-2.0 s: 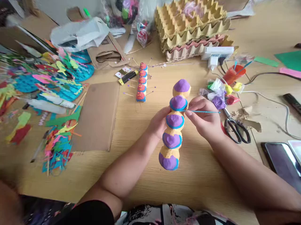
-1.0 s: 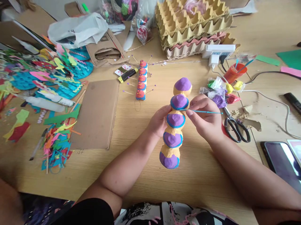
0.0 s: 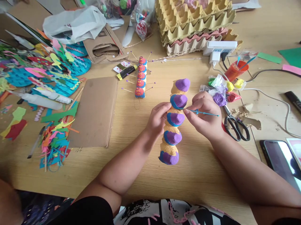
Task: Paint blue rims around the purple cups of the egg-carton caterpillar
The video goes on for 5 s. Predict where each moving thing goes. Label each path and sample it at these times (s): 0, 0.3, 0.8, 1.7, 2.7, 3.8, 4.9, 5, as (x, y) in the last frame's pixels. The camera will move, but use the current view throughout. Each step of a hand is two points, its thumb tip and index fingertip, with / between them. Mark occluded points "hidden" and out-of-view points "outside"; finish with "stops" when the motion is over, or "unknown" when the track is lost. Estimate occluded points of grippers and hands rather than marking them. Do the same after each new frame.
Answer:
left hand: (171, 97)/(167, 112) (174, 97)/(167, 113) (175, 98)/(168, 112) (176, 102)/(171, 111) (175, 103)/(171, 113) (175, 103)/(170, 112) (171, 99)/(169, 112) (169, 98)/(167, 111)

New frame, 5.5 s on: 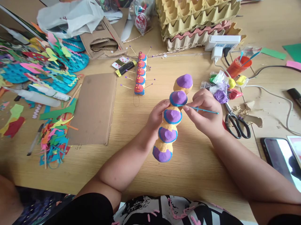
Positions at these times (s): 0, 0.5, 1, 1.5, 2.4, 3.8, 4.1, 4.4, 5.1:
left hand: (171, 95)/(170, 106) (171, 96)/(173, 106) (170, 92)/(174, 106) (172, 96)/(175, 106) (174, 96)/(170, 107) (175, 100)/(171, 110) (175, 98)/(171, 108) (174, 97)/(170, 108) (172, 96)/(168, 109)

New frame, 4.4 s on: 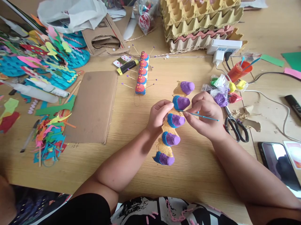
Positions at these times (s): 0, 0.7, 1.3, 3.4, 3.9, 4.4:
left hand: (176, 99)/(171, 109) (174, 97)/(169, 110) (166, 96)/(171, 105) (171, 99)/(172, 108) (171, 95)/(174, 110) (171, 95)/(174, 109)
right hand: (180, 116)/(190, 115) (184, 111)/(192, 114) (185, 113)/(191, 115) (185, 114)/(189, 115) (182, 113)/(189, 116) (184, 114)/(190, 117)

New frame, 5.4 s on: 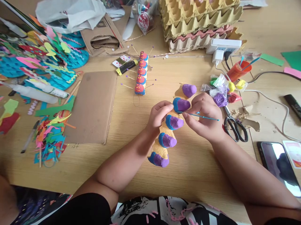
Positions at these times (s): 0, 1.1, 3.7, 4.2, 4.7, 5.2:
purple and blue egg-carton caterpillar: (173, 124) (176, 124) (198, 113) (206, 114) (208, 114) (194, 110)
left hand: (176, 100)/(171, 110) (179, 103)/(174, 112) (181, 99)/(178, 107) (183, 104)/(179, 107) (182, 106)/(179, 108) (172, 92)/(172, 105)
right hand: (181, 117)/(187, 116) (184, 113)/(191, 114) (203, 90)/(190, 105) (198, 92)/(206, 101) (201, 88)/(201, 106) (202, 89)/(191, 101)

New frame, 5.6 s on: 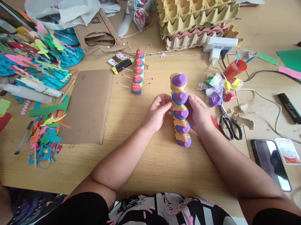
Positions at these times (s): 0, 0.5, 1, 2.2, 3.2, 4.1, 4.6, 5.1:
purple and blue egg-carton caterpillar: (181, 112) (177, 118) (177, 121) stops
thin blue brush-like tool: hidden (190, 108) (191, 112) (191, 123) (189, 119) (195, 124) (205, 121) (199, 115)
left hand: (175, 102)/(169, 99) (171, 104)/(170, 102) (180, 112)/(177, 102) (180, 130)/(186, 111) (181, 128)/(181, 112) (180, 112)/(175, 103) (174, 111)/(175, 104) (184, 115)/(169, 100)
right hand: (189, 94)/(184, 100) (185, 108)/(184, 110) (178, 117)/(172, 113) (174, 135)/(171, 129) (174, 130)/(170, 124) (175, 122)/(176, 119) (191, 108)/(186, 120) (178, 109)/(185, 113)

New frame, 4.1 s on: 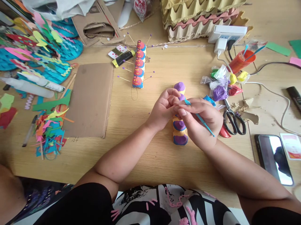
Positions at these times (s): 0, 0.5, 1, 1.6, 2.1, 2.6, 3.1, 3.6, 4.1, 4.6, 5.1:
purple and blue egg-carton caterpillar: (179, 116) (179, 116) (179, 116) (179, 116) (179, 116) (178, 114) (181, 116) (187, 114) stops
thin blue brush-like tool: (199, 117) (209, 113) (203, 108) (206, 109) (200, 104) (196, 100) (199, 102) (203, 100) (203, 100) stops
left hand: (183, 105)/(178, 97) (177, 103)/(178, 97) (187, 108)/(171, 93) (192, 110)/(176, 92) (164, 89)/(166, 94) (166, 100)/(170, 93) (176, 97)/(171, 92) (184, 101)/(179, 101) (185, 101)/(180, 102) (184, 100)/(180, 100) (183, 99)/(180, 102)
right hand: (178, 115)/(179, 112) (195, 100)/(190, 113) (180, 103)/(188, 107) (178, 109)/(189, 112) (200, 109)/(204, 116) (188, 106)/(190, 101) (184, 105)/(193, 100) (188, 101)/(195, 98) (190, 102)/(196, 99) (191, 103)/(199, 99) (192, 104)/(198, 100)

